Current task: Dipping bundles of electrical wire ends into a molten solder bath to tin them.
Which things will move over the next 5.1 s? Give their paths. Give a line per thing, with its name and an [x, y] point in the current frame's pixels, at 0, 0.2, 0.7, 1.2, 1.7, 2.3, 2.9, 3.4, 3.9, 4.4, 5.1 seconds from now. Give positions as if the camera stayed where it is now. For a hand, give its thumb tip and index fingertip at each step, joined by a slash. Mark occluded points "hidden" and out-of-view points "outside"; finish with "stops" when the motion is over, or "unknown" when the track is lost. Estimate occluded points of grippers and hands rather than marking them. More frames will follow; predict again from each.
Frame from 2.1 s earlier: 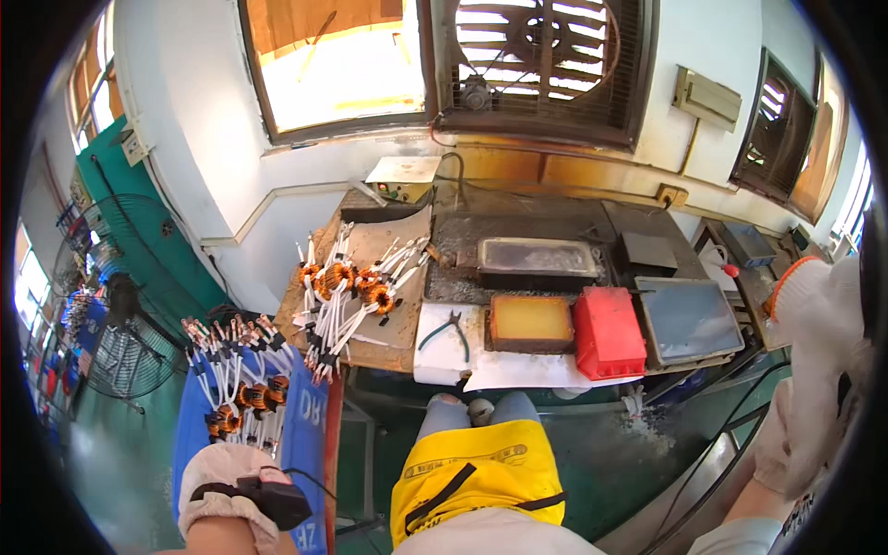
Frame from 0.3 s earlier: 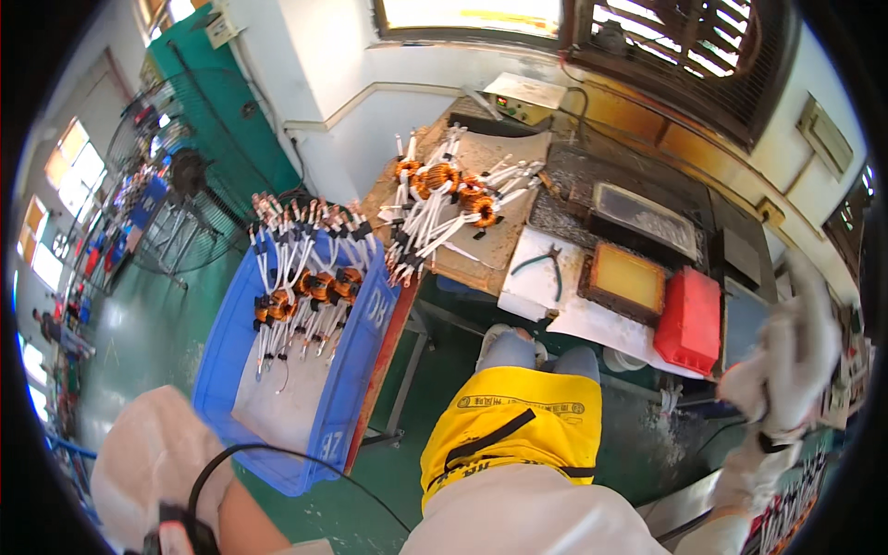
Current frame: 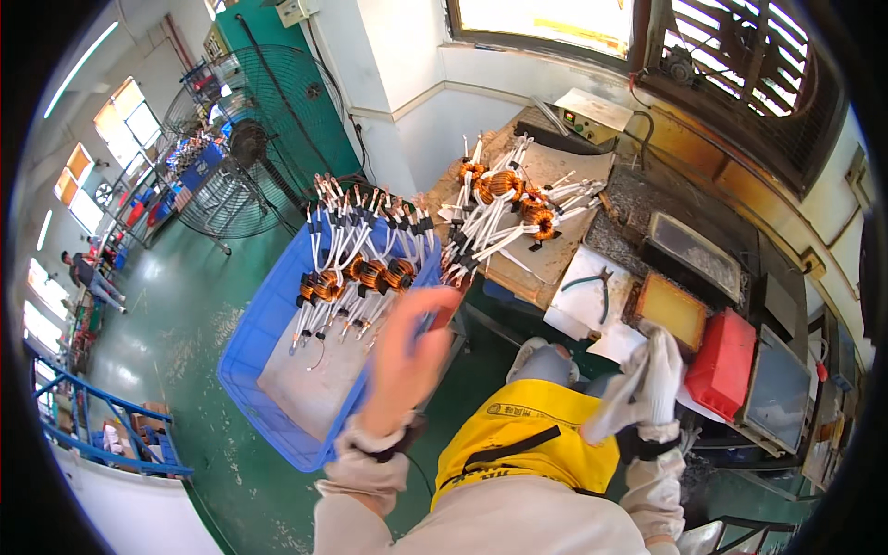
left hand: [405, 338]/[421, 314] [496, 379]/[492, 371] [531, 435]/[537, 411] [448, 347]/[460, 346] [511, 374]/[524, 369] [506, 373]/[530, 332] [501, 315]/[522, 304] [521, 336]/[539, 333] [534, 294]/[535, 294] [516, 247]/[509, 236] [508, 244]/[497, 233]
right hand: [655, 332]/[642, 326] [610, 328]/[599, 326] [586, 353]/[576, 349] [545, 355]/[553, 345] [505, 388]/[512, 390] [509, 381]/[518, 385] [488, 404]/[500, 406] [484, 434]/[494, 431] [594, 426]/[595, 430] [581, 425]/[585, 430] [579, 417]/[583, 426]

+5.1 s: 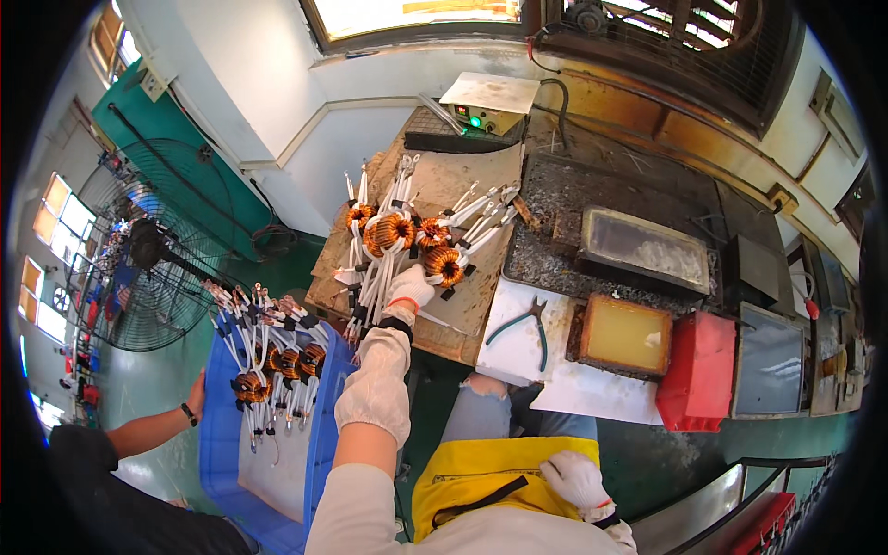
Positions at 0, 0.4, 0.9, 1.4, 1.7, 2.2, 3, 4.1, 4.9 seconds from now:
copper toroidal coil with white leads: [394, 230] [394, 230] [394, 230] [394, 230] [397, 234] [395, 234] [400, 244] [714, 391] [725, 381]
copper toroidal coil with white leads: [443, 266] [444, 273] [431, 301] [450, 268] stops
left hand: [431, 287]/[417, 275] [434, 303]/[427, 298] [429, 328]/[422, 325] [438, 290]/[428, 283] [395, 255]/[376, 249] [399, 259]/[388, 259] [404, 274]/[394, 265] [668, 362]/[680, 347] [664, 326]/[667, 323]
right hand: [543, 466]/[552, 469] [550, 463]/[558, 465] [538, 468]/[548, 469] [546, 466]/[554, 466] [544, 457]/[555, 459] [550, 459]/[558, 461] [546, 460]/[555, 462] [704, 400]/[719, 364] [718, 395]/[730, 360]

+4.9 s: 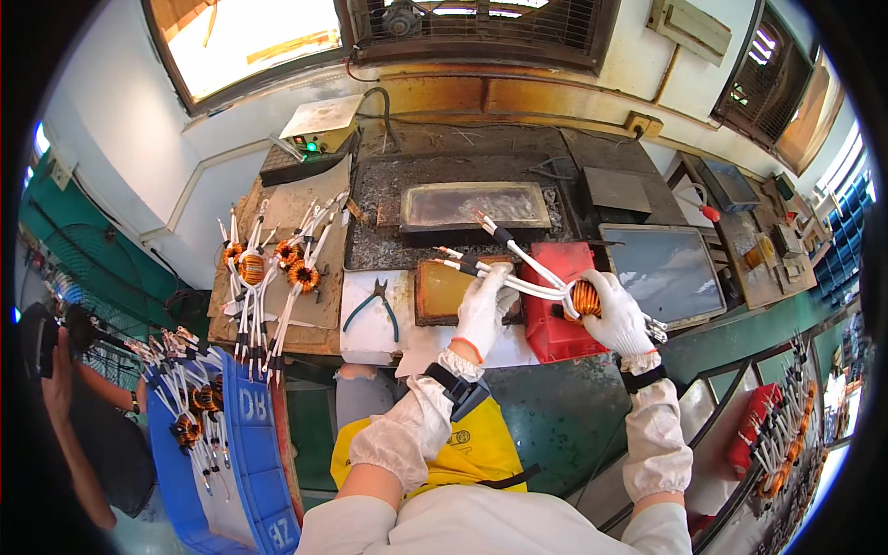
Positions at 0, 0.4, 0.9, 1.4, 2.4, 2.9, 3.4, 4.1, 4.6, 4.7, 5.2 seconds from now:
copper toroidal coil with white leads: [583, 298] [580, 297] [580, 296] [582, 297] [577, 291] [575, 288] [574, 287] [576, 288] [572, 277] [571, 273] [567, 264]
left hand: [498, 267]/[506, 265] [534, 307]/[530, 298] [529, 281]/[529, 262] [534, 288]/[531, 267] [523, 296]/[528, 272] [522, 298]/[527, 274] [521, 297]/[526, 274] [522, 296]/[527, 273] [546, 260]/[547, 244] [550, 255]/[548, 244] [547, 244]/[547, 235]
right hand: [590, 315]/[587, 278] [588, 313]/[585, 276] [587, 313]/[583, 275] [590, 313]/[584, 275] [585, 304]/[574, 272] [584, 303]/[570, 270] [582, 301]/[569, 269] [584, 302]/[572, 269] [575, 295]/[578, 259] [571, 291]/[577, 255] [566, 279]/[576, 247]

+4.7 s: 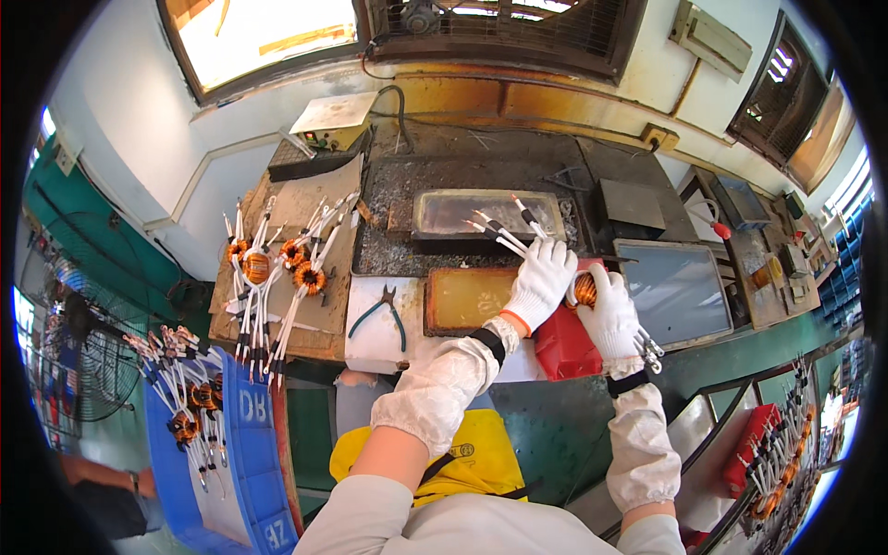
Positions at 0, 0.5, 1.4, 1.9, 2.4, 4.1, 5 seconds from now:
copper toroidal coil with white leads: [584, 289] [581, 279] [577, 272] stops
right hand: [583, 307]/[592, 271] [578, 295]/[590, 263] [578, 291]/[590, 260] [578, 288]/[589, 260] stops

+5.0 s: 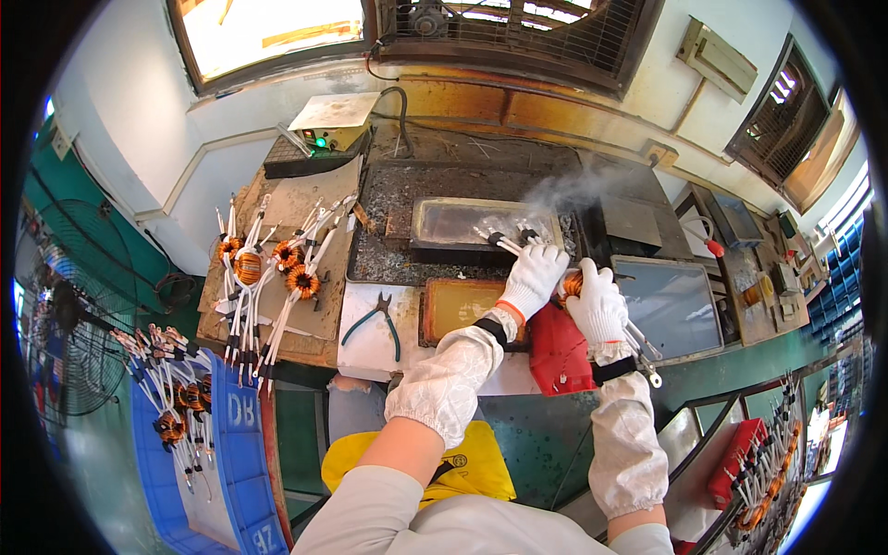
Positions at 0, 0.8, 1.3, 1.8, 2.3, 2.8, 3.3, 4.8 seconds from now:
copper toroidal coil with white leads: [572, 283] [572, 284] [572, 284] [572, 285] [579, 300] [582, 313] [591, 312] [612, 343]
left hand: [560, 269]/[557, 260] [559, 269]/[558, 261] [560, 269]/[557, 261] [558, 268]/[558, 261] [566, 280]/[565, 275] [568, 295]/[577, 276] [391, 331]/[391, 309] [391, 364]/[384, 357]
right hand: [575, 298]/[587, 273] [575, 296]/[588, 273] [575, 297]/[587, 272] [575, 298]/[587, 273] [579, 318]/[595, 288] [579, 329]/[599, 296] [585, 326]/[606, 293] [600, 344]/[637, 337]

